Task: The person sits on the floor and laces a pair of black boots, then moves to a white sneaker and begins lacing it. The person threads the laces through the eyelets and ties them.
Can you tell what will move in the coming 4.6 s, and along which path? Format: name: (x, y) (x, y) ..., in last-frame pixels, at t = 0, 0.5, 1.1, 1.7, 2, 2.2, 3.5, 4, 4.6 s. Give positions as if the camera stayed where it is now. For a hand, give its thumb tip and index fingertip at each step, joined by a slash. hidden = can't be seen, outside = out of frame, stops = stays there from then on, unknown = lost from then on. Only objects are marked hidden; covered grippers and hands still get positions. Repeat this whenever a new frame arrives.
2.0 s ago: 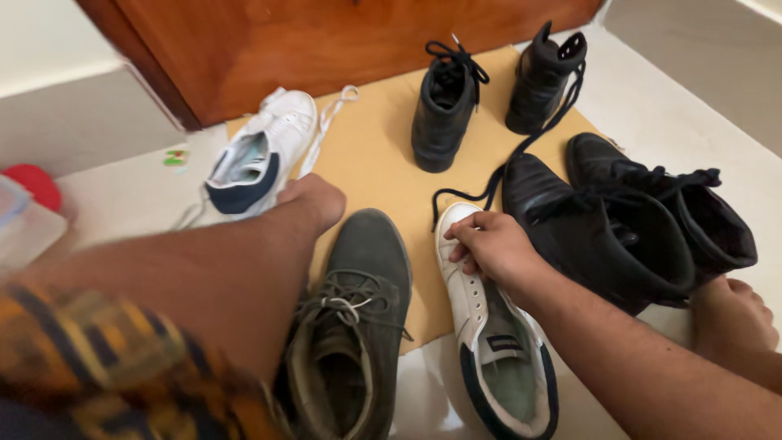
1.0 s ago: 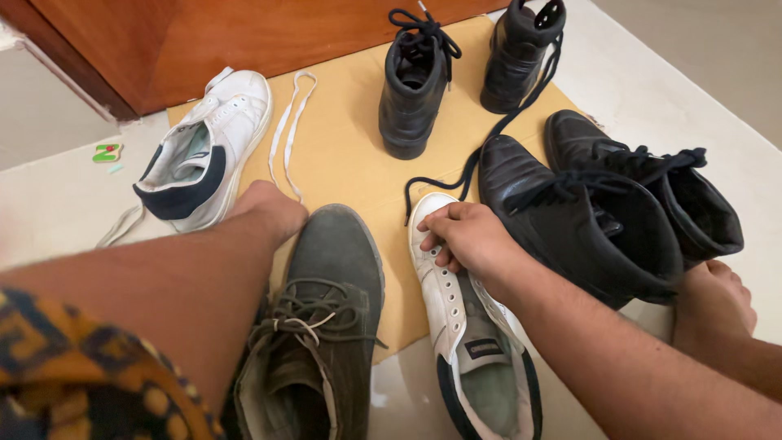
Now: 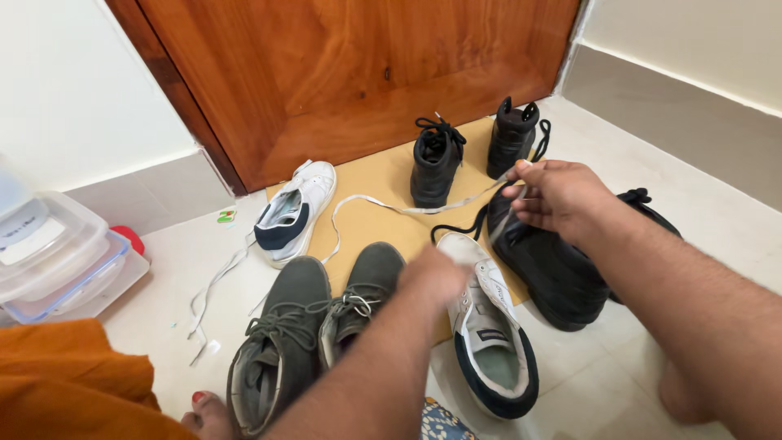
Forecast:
white sneaker with navy heel: (484, 320) (492, 344) (494, 347) (494, 347) (494, 347) (494, 347) (503, 354) stops
white flat shoelace: (409, 210) (430, 208) (440, 194) (415, 189) (416, 187) (416, 187) (421, 190) stops
left hand: (470, 269)/(440, 264) (470, 381)/(459, 380) (507, 256)/(501, 265) (470, 239)/(487, 249) (480, 230)/(497, 241) (464, 226)/(483, 248) (474, 244)/(494, 261) (474, 254)/(491, 264) (488, 282)/(486, 268)
right hand: (521, 166)/(514, 178) (527, 168)/(518, 172) (527, 142)/(511, 148) (489, 253)/(493, 255) (487, 252)/(485, 251) (506, 236)/(508, 241) (518, 282)/(529, 276) (517, 279)/(528, 271) (511, 284)/(516, 285)

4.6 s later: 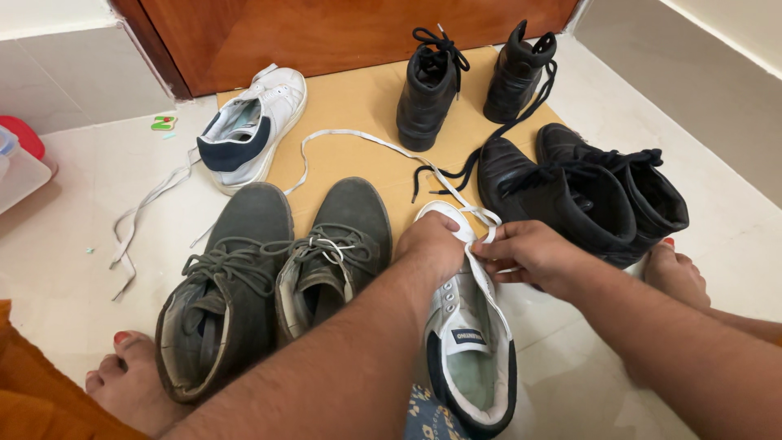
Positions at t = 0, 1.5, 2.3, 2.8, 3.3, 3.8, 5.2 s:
white sneaker with navy heel: (467, 318) (469, 310) (469, 308) (465, 307) (471, 303) (477, 304) (477, 304)
white flat shoelace: (391, 145) (393, 141) (399, 144) (398, 147) (450, 179) (432, 188) (392, 177)
left hand: (452, 245)/(451, 231) (467, 254)/(465, 220) (465, 260)/(463, 247) (471, 253)/(463, 251) (444, 149)/(449, 164) (401, 115)/(411, 135) (522, 396)/(499, 412)
right hand: (476, 248)/(480, 249) (469, 256)/(478, 246) (469, 244)/(477, 257) (477, 244)/(475, 253) (471, 238)/(476, 236) (462, 193)/(461, 200) (469, 207)/(482, 212)

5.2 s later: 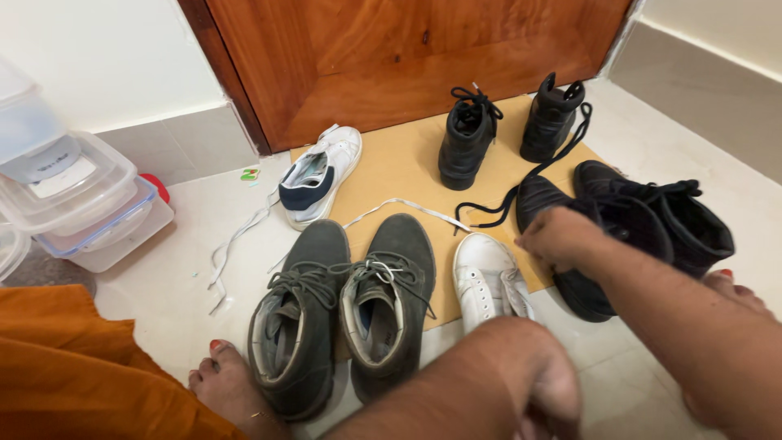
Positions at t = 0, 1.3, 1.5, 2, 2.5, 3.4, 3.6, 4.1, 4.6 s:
white sneaker with navy heel: (492, 299) (492, 299) (492, 299) (492, 299) (492, 299) (492, 299) (492, 299) (492, 299) (494, 331)
white flat shoelace: (442, 218) (470, 233) (495, 250) (508, 192) (491, 224) (481, 231) (482, 231) (475, 236) (462, 234)
left hand: (579, 434)/outside (458, 243)/(461, 224) (479, 247)/(472, 217) (452, 257)/(436, 258) (455, 214)/(468, 228) (444, 214)/(441, 224) (484, 236)/(490, 247) (466, 229)/(463, 235) (474, 256)/(474, 258)
right hand: (516, 244)/(530, 248) (489, 272)/(490, 269) (470, 234)/(469, 246) (566, 143)/(562, 152) (499, 202)/(492, 201) (491, 241)/(483, 249) (489, 239)/(484, 244) (493, 239)/(490, 243) (500, 259)/(501, 261)

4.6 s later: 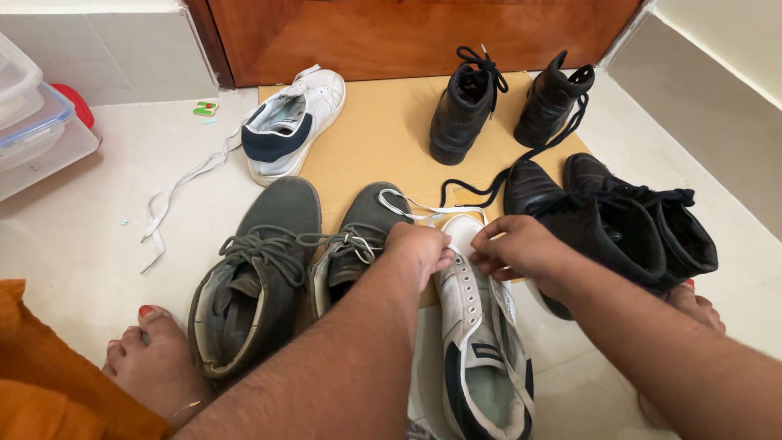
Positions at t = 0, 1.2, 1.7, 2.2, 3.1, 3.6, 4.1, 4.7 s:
left hand: (449, 237)/(449, 239) (442, 238)/(432, 238) (447, 244)/(434, 241) (442, 238)/(434, 239) (445, 257)/(446, 250) (446, 257)/(444, 251) (449, 259)/(448, 252) (446, 247)/(433, 240)
right hand: (477, 244)/(477, 246) (471, 256)/(467, 260) (473, 257)/(467, 259) (471, 257)/(466, 260) (471, 256)/(462, 255) (475, 271)/(462, 261) (469, 271)/(465, 257) (498, 258)/(498, 255)

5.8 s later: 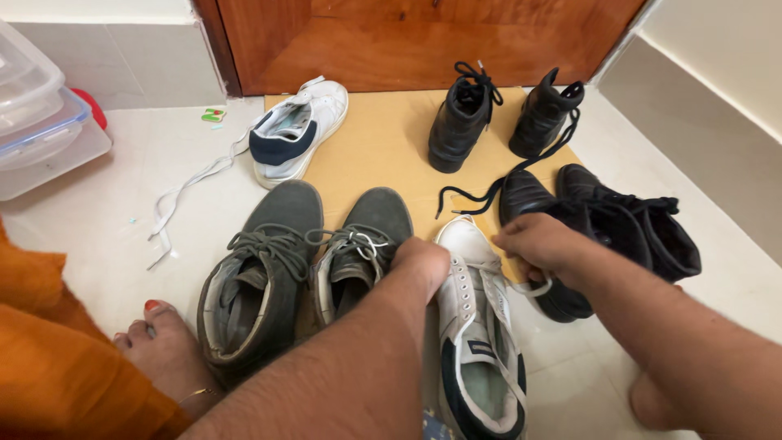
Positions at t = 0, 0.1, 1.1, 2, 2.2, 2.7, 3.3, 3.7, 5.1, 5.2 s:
white flat shoelace: (503, 269) (503, 274) (495, 218) (482, 262) (490, 273) (527, 222) (481, 258) (469, 263) (491, 131) (481, 121)
left hand: (439, 255)/(430, 256) (443, 250)/(436, 257) (462, 255)/(458, 260) (469, 280)/(430, 241) (486, 297)/(417, 248) (473, 291)/(422, 266) (475, 292)/(429, 262) (461, 278)/(436, 268) (466, 115)/(471, 139) (442, 90)/(452, 111)
right hand: (495, 240)/(498, 246) (501, 251)/(512, 269) (495, 177)/(488, 177) (479, 270)/(482, 269) (493, 259)/(492, 263) (599, 175)/(583, 181) (510, 210)/(504, 214) (475, 273)/(476, 256) (526, 161)/(523, 166) (532, 171)/(520, 187)

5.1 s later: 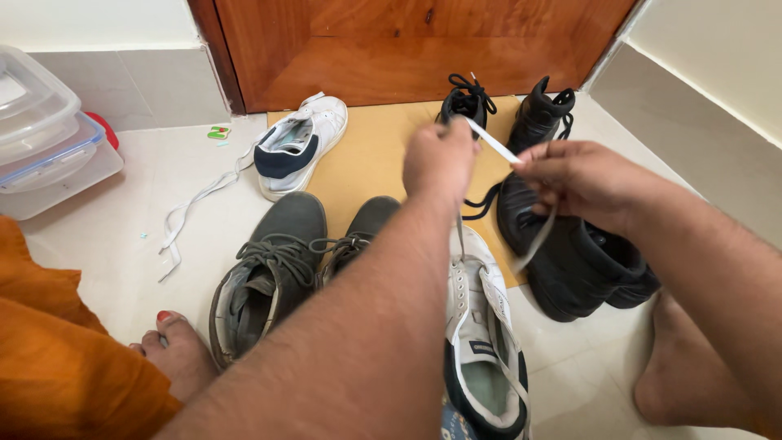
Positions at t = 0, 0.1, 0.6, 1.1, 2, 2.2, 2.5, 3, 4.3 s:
white flat shoelace: (486, 138) (476, 128) (475, 233) (490, 265) (514, 255) (492, 253) (486, 264) (485, 289) (490, 292)
left hand: (462, 123)/(468, 146) (438, 101)/(449, 120) (428, 161)/(428, 126) (493, 230)/(491, 233) (507, 255)/(503, 246) (489, 236)/(492, 241) (483, 255)/(469, 256) (489, 271)/(479, 271) (493, 275)/(480, 280)
right hand: (521, 166)/(519, 170) (528, 174)/(518, 191) (502, 220)/(496, 238) (487, 237)/(495, 261) (498, 225)/(501, 259) (501, 219)/(508, 267) (487, 278)/(497, 292) (518, 284)/(508, 287) (517, 289)/(515, 287)

